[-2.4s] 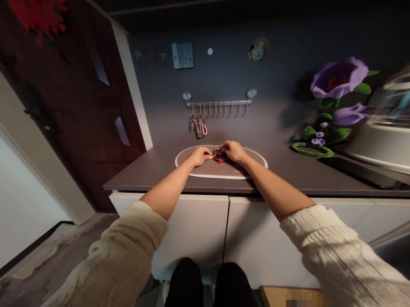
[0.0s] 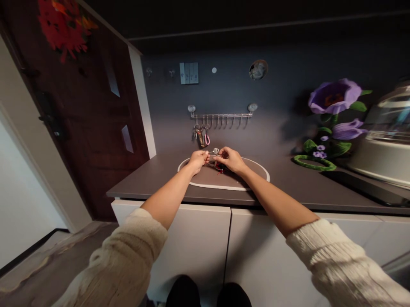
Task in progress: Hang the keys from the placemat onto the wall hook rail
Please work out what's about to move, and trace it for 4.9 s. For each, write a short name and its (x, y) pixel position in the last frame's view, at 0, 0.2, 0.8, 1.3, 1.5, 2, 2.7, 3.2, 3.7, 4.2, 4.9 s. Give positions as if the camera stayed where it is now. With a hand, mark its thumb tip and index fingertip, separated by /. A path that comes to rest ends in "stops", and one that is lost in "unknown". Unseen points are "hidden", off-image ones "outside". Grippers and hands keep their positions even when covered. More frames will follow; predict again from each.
silver keys on a ring: (215, 153) (215, 152) (215, 152) (221, 156) (219, 157) (215, 155) (216, 152) (217, 133) (211, 128) (212, 131) (212, 134)
left hand: (208, 152)/(209, 156) (209, 151)/(209, 155) (207, 151)/(208, 155) (214, 156)/(213, 156) (217, 153)/(218, 153) (216, 151)/(214, 151) (217, 150)/(216, 151) (210, 153)/(212, 156) stops
right hand: (214, 158)/(219, 156) (216, 156)/(219, 156) (222, 150)/(220, 151) (222, 148)/(222, 150) (220, 150)/(220, 151) (217, 152)/(218, 154) (218, 149)/(219, 152) (218, 129)/(221, 133) (217, 123)/(216, 124) (216, 126)/(215, 126) (218, 131)/(218, 132)

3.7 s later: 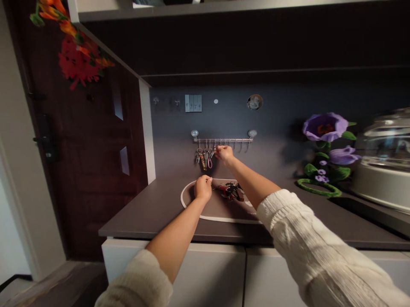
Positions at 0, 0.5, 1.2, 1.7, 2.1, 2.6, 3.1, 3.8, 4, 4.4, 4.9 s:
keys with red keychain: (225, 195) (225, 195) (225, 195) (225, 195) (225, 195) (225, 195) (226, 195) (229, 190) (229, 186) (231, 188) (226, 192)
left hand: (211, 178)/(213, 181) (211, 178)/(213, 182) (211, 179)/(213, 181) (217, 186)/(221, 185) (220, 192)/(224, 191) (219, 192)/(223, 192) (219, 192)/(223, 192) (219, 192)/(223, 191) (220, 190)/(224, 190) (224, 181)/(225, 182) (228, 182)/(225, 185)
right hand: (218, 147)/(218, 149) (217, 150)/(217, 150) (220, 155)/(220, 156) (229, 176)/(228, 176) (232, 184)/(229, 185) (232, 196)/(228, 196) (230, 194)/(229, 194) (230, 181)/(231, 183) (231, 180)/(233, 180) (231, 180)/(231, 180) (229, 183)/(228, 182)

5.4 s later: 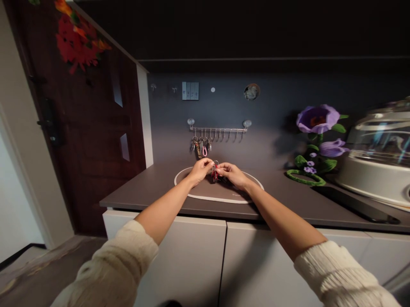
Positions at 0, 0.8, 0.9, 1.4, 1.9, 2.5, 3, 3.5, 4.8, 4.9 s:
keys with red keychain: (215, 171) (220, 167) (221, 166) (221, 164) (223, 166) (220, 151) (216, 143) stops
left hand: (216, 162)/(214, 164) (215, 162)/(214, 165) (216, 163)/(215, 167) (219, 167)/(217, 170) (219, 166)/(218, 170) (208, 164)/(207, 170) stops
right hand: (217, 170)/(216, 169) (225, 161)/(222, 161) (226, 160)/(223, 160) (225, 161)/(223, 155) (223, 161)/(223, 156) (218, 146)/(224, 145) (216, 138)/(218, 139) (216, 138)/(217, 139) (217, 148)/(220, 145) (218, 148)/(221, 146)

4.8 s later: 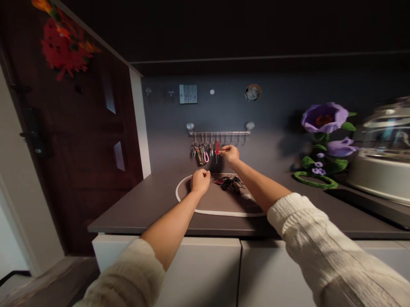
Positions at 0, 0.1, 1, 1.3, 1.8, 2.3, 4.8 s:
black-headed key set: hidden hidden hidden hidden (224, 176) (216, 172) (222, 149)
left hand: (209, 171)/(209, 178) (209, 171)/(209, 178) (213, 174)/(213, 178) (213, 174)/(213, 179) (213, 174)/(212, 178) (209, 172)/(211, 171) (212, 165)/(213, 169)
right hand: (219, 152)/(222, 150) (221, 153)/(223, 150) (227, 173)/(231, 176) (224, 176)/(228, 178) (224, 171)/(224, 172) (217, 167)/(218, 168) (224, 144)/(223, 144)

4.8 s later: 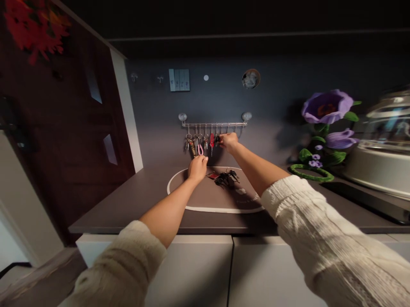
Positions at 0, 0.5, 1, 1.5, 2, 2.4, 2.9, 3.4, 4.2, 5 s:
small black-headed key set: hidden hidden hidden hidden (220, 179) (219, 177) (218, 168) (220, 166) (228, 152) (223, 139)
left hand: (206, 158)/(207, 162) (213, 164)/(214, 166) (217, 174)/(219, 174) (218, 179)/(219, 179) (219, 177)/(218, 179) (220, 170)/(219, 171) (218, 162)/(217, 163) (219, 162)/(218, 163) (216, 167)/(218, 169) (214, 166)/(216, 169)
right hand: (219, 136)/(218, 136) (220, 140)/(219, 140) (225, 152)/(225, 153) (224, 172)/(223, 173) (222, 173)/(221, 175) (220, 175)/(221, 176) (221, 166)/(219, 166) (221, 163)/(221, 164) (227, 146)/(229, 148) (225, 133)/(224, 134)

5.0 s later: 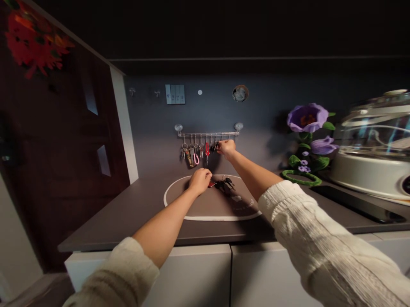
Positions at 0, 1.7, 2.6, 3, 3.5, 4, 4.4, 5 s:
key bunch with brown fob: (225, 186) (225, 186) (224, 187) (225, 185) (226, 184) (225, 177) (224, 173) (225, 173)
left hand: (210, 175)/(212, 177) (206, 173)/(209, 174) (217, 181)/(220, 180) (214, 180)/(217, 179) (215, 180)/(217, 179) (215, 176)/(217, 176) (218, 174)/(218, 168) (223, 175)/(220, 171)
right hand: (219, 142)/(218, 143) (221, 148)/(221, 149) (223, 186)/(226, 189) (225, 191)/(225, 188) (228, 178)/(228, 179) (231, 172)/(228, 171) (233, 166)/(229, 164) (233, 166)/(229, 163)

